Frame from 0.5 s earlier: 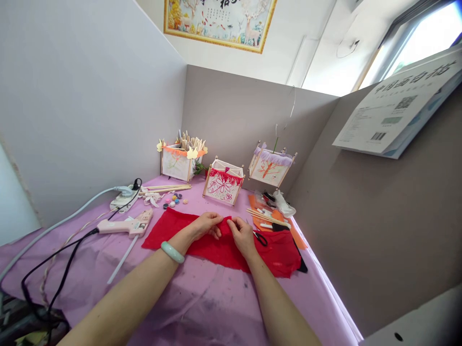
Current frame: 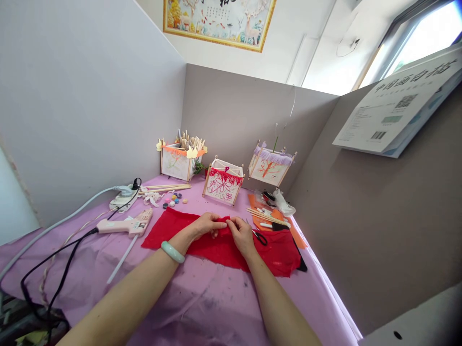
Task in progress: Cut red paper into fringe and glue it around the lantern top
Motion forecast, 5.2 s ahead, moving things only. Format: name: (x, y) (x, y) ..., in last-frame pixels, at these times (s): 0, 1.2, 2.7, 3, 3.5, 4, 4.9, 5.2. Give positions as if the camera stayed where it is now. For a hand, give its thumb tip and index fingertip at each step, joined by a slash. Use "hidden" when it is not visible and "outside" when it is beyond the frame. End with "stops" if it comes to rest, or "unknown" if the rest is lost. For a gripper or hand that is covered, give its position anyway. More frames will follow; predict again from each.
black-handled scissors: (258, 236) (249, 232) (254, 213) (253, 213) (252, 215) (248, 220) (235, 221) (235, 221)
left hand: (227, 224)/(222, 228) (224, 214)/(218, 218) (224, 215)/(219, 221) (224, 215)/(220, 221) (224, 215)/(220, 221) (224, 216)/(220, 220) (223, 216)/(222, 217) (225, 219)/(224, 221)
right hand: (229, 221)/(227, 225) (252, 233)/(252, 230) (257, 215)/(256, 212) (256, 215)/(254, 212) (257, 216)/(251, 210) (242, 219)/(246, 212) (228, 223)/(232, 215) (229, 223)/(233, 216)

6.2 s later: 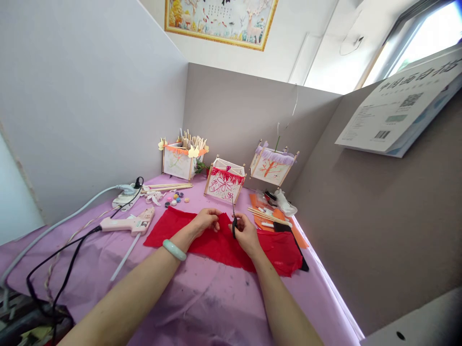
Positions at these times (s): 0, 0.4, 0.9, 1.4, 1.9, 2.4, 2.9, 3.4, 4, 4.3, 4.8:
right hand: (230, 225)/(232, 217) (230, 225)/(232, 217) (231, 226)/(231, 218) (231, 226)/(231, 218) (231, 226)/(231, 218) (230, 226)/(231, 218) (229, 226)/(230, 219) (226, 228)/(228, 221) (232, 225)/(235, 219) (231, 235)/(232, 225) (233, 238)/(232, 228)

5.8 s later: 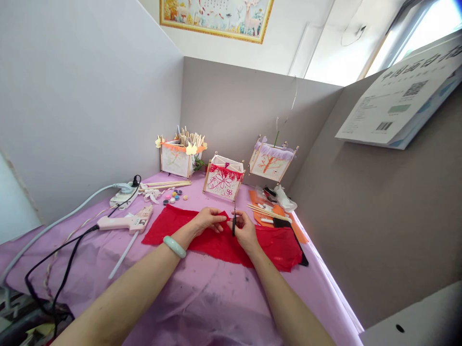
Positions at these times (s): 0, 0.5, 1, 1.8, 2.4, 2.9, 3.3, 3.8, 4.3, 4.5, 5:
black-handled scissors: (234, 219) (238, 217) (246, 217) (247, 217) (240, 217) (240, 217) (240, 218) (240, 217) (242, 217) (237, 220) (237, 222)
left hand: (228, 218)/(225, 219) (229, 219)/(226, 221) (228, 219)/(223, 219) (226, 212)/(222, 215) (230, 225)/(234, 213) (229, 225)/(233, 220) (230, 226)/(231, 227) (228, 218)/(227, 204) (227, 214)/(224, 216) (227, 216)/(224, 217) (223, 210)/(220, 211)
right hand: (228, 222)/(232, 214) (231, 220)/(237, 211) (240, 216)/(245, 209) (241, 215)/(246, 209) (234, 221)/(238, 212) (234, 221)/(237, 213) (234, 221)/(237, 213) (234, 221)/(237, 213) (236, 219)/(240, 212) (231, 223)/(236, 214) (232, 224)/(235, 217)

